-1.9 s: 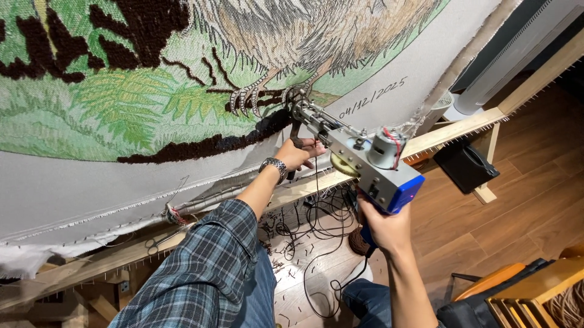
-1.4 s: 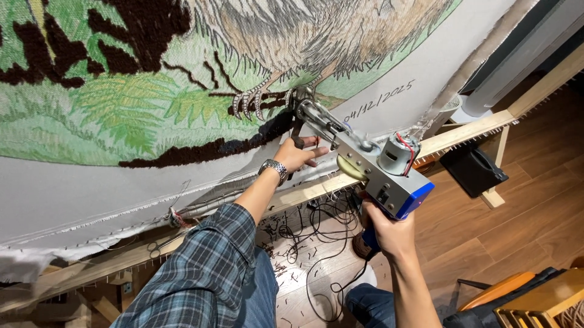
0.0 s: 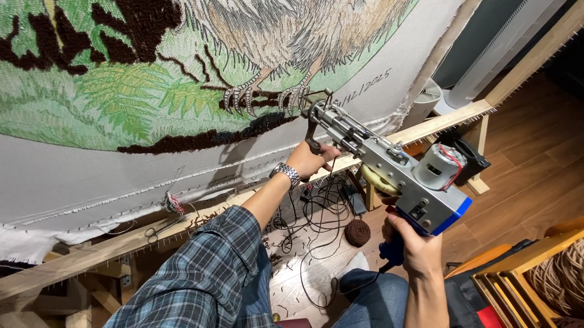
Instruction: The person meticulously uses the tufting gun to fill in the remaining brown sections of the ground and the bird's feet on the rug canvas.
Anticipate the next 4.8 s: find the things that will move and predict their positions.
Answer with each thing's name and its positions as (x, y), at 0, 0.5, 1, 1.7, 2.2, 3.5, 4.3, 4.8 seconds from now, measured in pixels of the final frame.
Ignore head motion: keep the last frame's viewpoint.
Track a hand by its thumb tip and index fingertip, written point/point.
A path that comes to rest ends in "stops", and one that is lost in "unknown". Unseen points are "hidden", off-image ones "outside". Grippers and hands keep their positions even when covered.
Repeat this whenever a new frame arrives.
silver and blue tufting gun: (391, 169) (381, 167) (371, 163) (352, 148) (351, 142) (384, 174) (365, 163) (347, 144)
left hand: (339, 151)/(340, 150) (339, 158)/(336, 154) (332, 156)/(325, 152) (318, 142)/(311, 135) (316, 134)/(306, 126) (338, 152)/(334, 150) (331, 154)/(327, 157) (318, 140)/(314, 134)
right hand: (390, 215)/(393, 213) (379, 212)/(386, 211) (372, 204)/(379, 200) (353, 177)/(357, 179) (347, 175)/(349, 179) (379, 214)/(384, 216) (363, 202)/(374, 192) (350, 180)/(360, 167)

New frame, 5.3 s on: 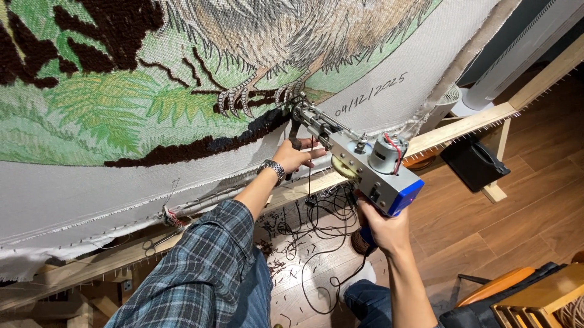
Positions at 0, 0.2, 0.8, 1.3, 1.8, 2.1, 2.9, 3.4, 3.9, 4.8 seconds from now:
silver and blue tufting gun: (360, 161) (365, 163) (368, 158) (385, 175) (405, 193) (389, 187) (363, 159) (365, 159) (372, 157) (429, 205)
left hand: (324, 152)/(314, 141) (324, 154)/(314, 142) (327, 147)/(317, 134) (330, 155)/(328, 150) (348, 167)/(348, 166) (342, 170)/(341, 170) (326, 148)/(320, 142) (328, 145)/(316, 136) (329, 143)/(320, 131) (369, 180)/(367, 176)
right hand: (363, 207)/(368, 197) (366, 200)/(368, 202) (366, 198)/(370, 203) (387, 223)/(388, 229) (403, 242)/(405, 242) (389, 235)/(392, 235) (367, 198)/(367, 203) (367, 204)/(371, 197) (364, 207)/(372, 201) (428, 261)/(421, 251)

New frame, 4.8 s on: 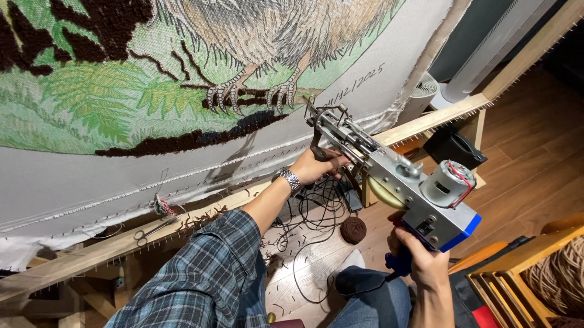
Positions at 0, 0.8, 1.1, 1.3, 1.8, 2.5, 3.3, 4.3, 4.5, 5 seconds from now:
silver and blue tufting gun: (399, 180) (372, 173) (364, 166) (362, 164) (342, 148) (345, 143) (348, 138) (352, 135) (353, 138) (376, 161)
left hand: (347, 161)/(346, 159) (329, 161)/(324, 157) (325, 156)/(322, 152) (324, 154)/(317, 149) (311, 137)/(306, 132) (311, 133)/(305, 127) (312, 130)/(305, 123) (311, 127)/(304, 119) (310, 126)/(306, 117) (325, 136)/(328, 149)
right hand: (397, 228)/(392, 221) (369, 217)/(369, 211) (360, 209)/(363, 211) (358, 204)/(361, 207) (343, 185)/(350, 176) (347, 178)/(348, 183) (344, 173)/(348, 179) (343, 176)/(347, 182) (349, 178)/(351, 179) (371, 201)/(375, 197)

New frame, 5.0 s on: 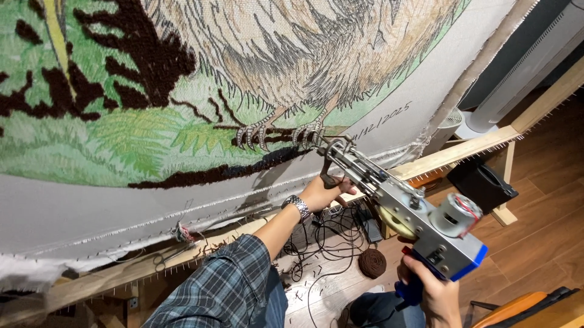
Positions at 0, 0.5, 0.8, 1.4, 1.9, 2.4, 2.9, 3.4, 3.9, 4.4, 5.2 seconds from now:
silver and blue tufting gun: (409, 212) (456, 254) (488, 273) (473, 261) (438, 249) (431, 242) (423, 233) (415, 216) (402, 212) (393, 201) (375, 179)
left hand: (353, 181)/(355, 193) (381, 215)/(382, 214) (329, 177)/(329, 184) (332, 181)/(333, 180) (317, 146)/(317, 149) (333, 219)/(343, 195) (363, 209)/(360, 203) (360, 188)/(341, 178) (350, 189)/(344, 189) (344, 182)/(338, 182) (322, 167)/(324, 173)
right hand: (405, 257)/(409, 252) (454, 306)/(454, 303) (481, 327)/(479, 312) (460, 314)/(458, 297) (432, 303)/(432, 286) (429, 295)/(433, 281) (422, 284)/(430, 277) (415, 265)/(418, 258) (405, 259)/(411, 255) (397, 245)/(402, 241) (384, 220)/(386, 228)

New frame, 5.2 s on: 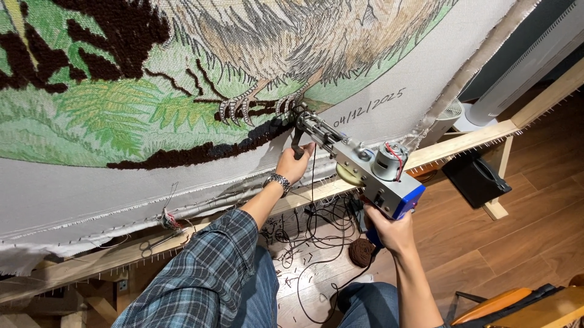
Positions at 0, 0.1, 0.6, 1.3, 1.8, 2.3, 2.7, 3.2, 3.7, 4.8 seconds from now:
silver and blue tufting gun: (363, 167) (364, 167) (368, 165) (375, 166) (420, 198) (307, 218) (242, 235) (259, 226) (302, 231) (363, 248)
left hand: (311, 152)/(312, 159) (314, 150)/(313, 157) (314, 147)/(312, 152) (319, 152)/(319, 139) (361, 173)/(354, 170) (271, 222)/(275, 217) (217, 249)/(219, 248) (223, 244)/(221, 250) (240, 239)/(238, 251) (293, 232)/(292, 238)
right hand: (368, 208)/(370, 216) (366, 206)/(369, 217) (369, 205)/(370, 219) (364, 212)/(373, 217) (421, 255)/(426, 251) (358, 220)/(348, 232) (291, 133)/(301, 134) (290, 195)/(296, 184) (311, 272)/(313, 232) (368, 296)/(371, 297)

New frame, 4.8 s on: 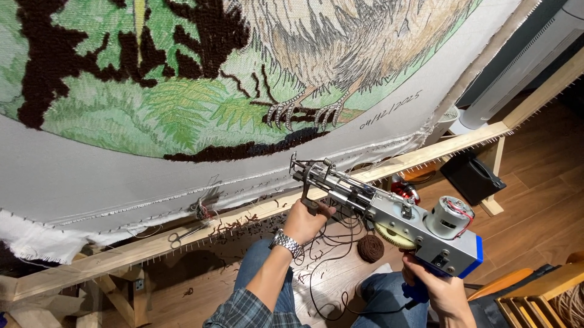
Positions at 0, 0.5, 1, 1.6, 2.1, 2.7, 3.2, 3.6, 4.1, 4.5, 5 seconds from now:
silver and blue tufting gun: (398, 221) (420, 211) (416, 191) (408, 182) (397, 173) (394, 161) (398, 160) (404, 163) (438, 187) (442, 193) (423, 182)
left hand: (333, 212)/(332, 218) (357, 193)/(353, 186) (371, 169)/(359, 170) (367, 164)/(355, 164) (361, 156)/(352, 157) (359, 149)/(348, 147) (359, 147)/(346, 145) (360, 148)/(348, 144) (386, 168)/(387, 170) (384, 175)/(383, 173) (379, 174)/(372, 172)
right hand: (406, 261)/(408, 263) (417, 252)/(418, 255) (410, 227)/(413, 231) (404, 218)/(407, 220) (397, 208)/(404, 197) (393, 189)/(397, 199) (399, 185)/(400, 196) (402, 191)/(404, 200) (437, 226)/(439, 226) (441, 232)/(447, 243) (425, 223)/(426, 225)

